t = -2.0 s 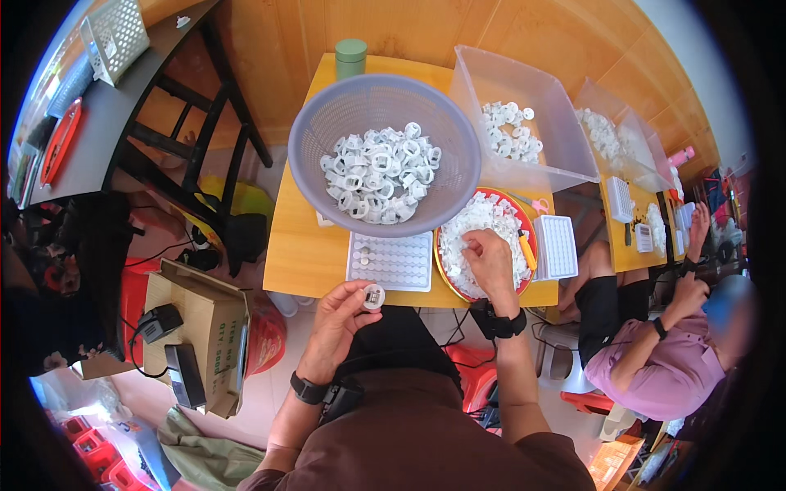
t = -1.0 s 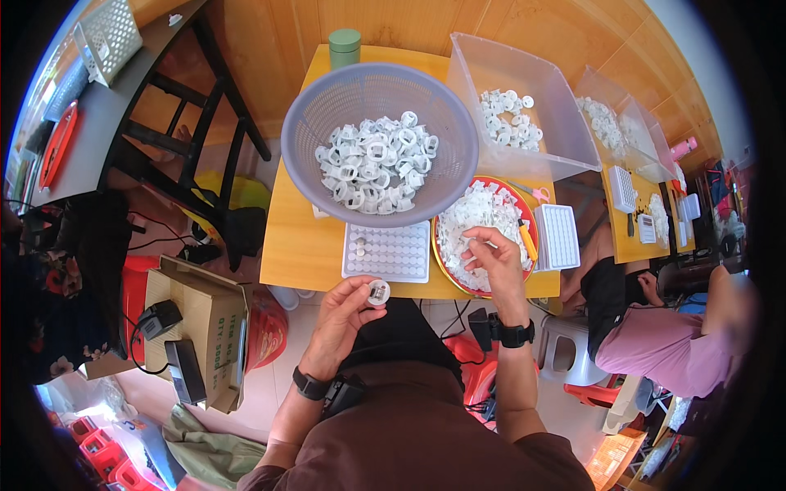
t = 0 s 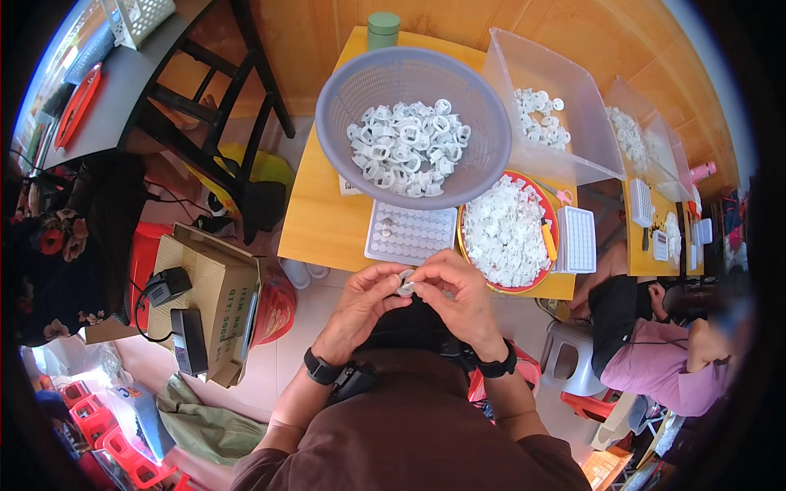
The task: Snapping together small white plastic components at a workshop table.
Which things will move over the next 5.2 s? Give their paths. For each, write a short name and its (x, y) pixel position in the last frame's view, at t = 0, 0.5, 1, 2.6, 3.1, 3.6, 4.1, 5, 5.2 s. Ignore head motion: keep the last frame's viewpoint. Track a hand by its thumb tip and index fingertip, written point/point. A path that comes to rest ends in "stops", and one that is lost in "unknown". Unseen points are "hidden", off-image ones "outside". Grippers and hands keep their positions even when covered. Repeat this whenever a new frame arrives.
white plastic ring housing: (405, 284) (403, 283) (406, 283) (412, 281) (407, 279) (406, 279) (412, 274) stops

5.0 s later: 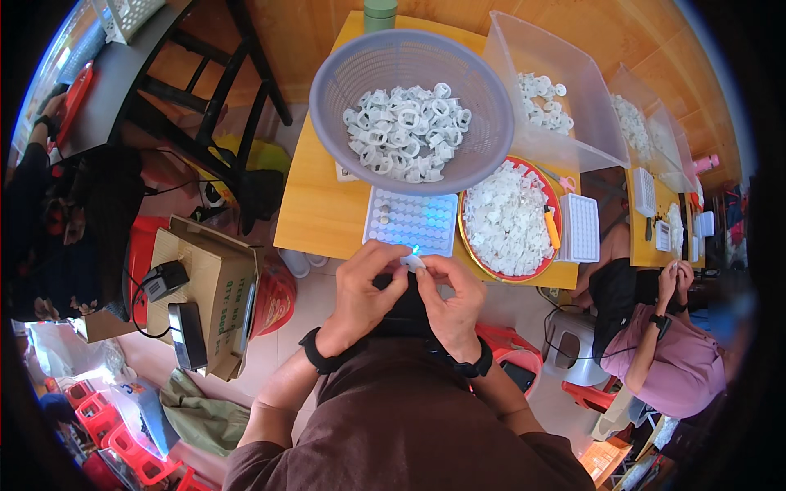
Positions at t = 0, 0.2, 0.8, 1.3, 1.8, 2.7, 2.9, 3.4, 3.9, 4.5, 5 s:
white plastic ring housing: (413, 261) (417, 259) (408, 248) (574, 110) hidden hidden hidden hidden hidden hidden hidden
small white plastic cover: (413, 261) (417, 259) (408, 248) (574, 110) hidden hidden hidden hidden hidden hidden hidden
white plastic ring housing: hidden hidden hidden hidden hidden hidden (441, 145) (426, 211) (415, 248) (419, 265) (372, 253)
left hand: (404, 270)/(405, 251) (409, 266)/(410, 254) (399, 255)/(400, 239) (366, 248)/(371, 235) (358, 250)/(365, 242) (374, 259)/(382, 252) (372, 260)/(379, 253) (379, 247)/(389, 236) (405, 242)/(405, 232) (408, 269)/(416, 253) (355, 253)/(368, 240)
right hand: (421, 270)/(423, 260) (425, 268)/(429, 261) (416, 259)/(422, 254) (579, 137)/(578, 129) (480, 170)/(479, 162) (450, 171)/(446, 159) (453, 155)/(451, 146) (440, 216)/(424, 198) (424, 249)/(414, 236) (426, 261)/(429, 255) (406, 226)/(406, 216)

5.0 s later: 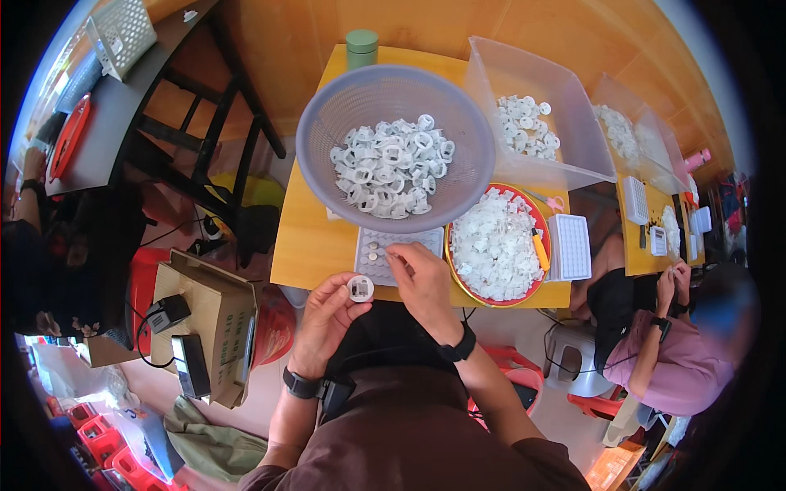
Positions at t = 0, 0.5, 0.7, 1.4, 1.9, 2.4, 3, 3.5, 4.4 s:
white plastic ring housing: (360, 288) (358, 286) (358, 285) (369, 289) (368, 290) (357, 291) (370, 291) (372, 299) (391, 303)
silver button battery: (373, 245) (373, 246) (375, 249) (368, 291) hidden hidden hidden hidden hidden
silver button battery: (372, 257) (372, 257) (372, 257) (372, 257) (372, 257) (372, 257) (369, 292) hidden hidden
left hand: (343, 289)/(356, 276) (339, 285)/(353, 273) (339, 284)/(353, 272) (354, 288)/(365, 276) (352, 291)/(363, 277) (342, 291)/(353, 278) (357, 291)/(366, 278) (363, 294)/(370, 282) (383, 304)/(391, 292)
right hand: (391, 260)/(391, 251) (379, 248)/(380, 241) (383, 248)/(386, 242) (381, 293)/(380, 290) (394, 289)/(392, 274) (377, 263)/(378, 255) (384, 291)/(379, 287) (384, 301)/(377, 295) (397, 302)/(404, 295)

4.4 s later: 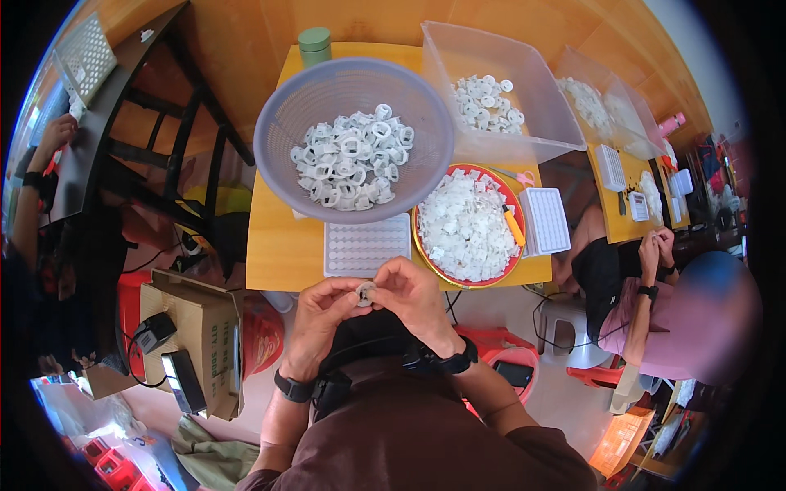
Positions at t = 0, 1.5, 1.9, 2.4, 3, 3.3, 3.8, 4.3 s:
small white plastic cover: hidden (416, 262) (387, 278) (384, 276) (363, 290) stops
right hand: (371, 294)/(377, 285) (423, 257)/(418, 251) (390, 285)/(393, 274) (389, 275)/(385, 266) (372, 294)/(367, 286) (372, 295)/(366, 284) (372, 294)/(373, 288) (372, 294)/(368, 283)

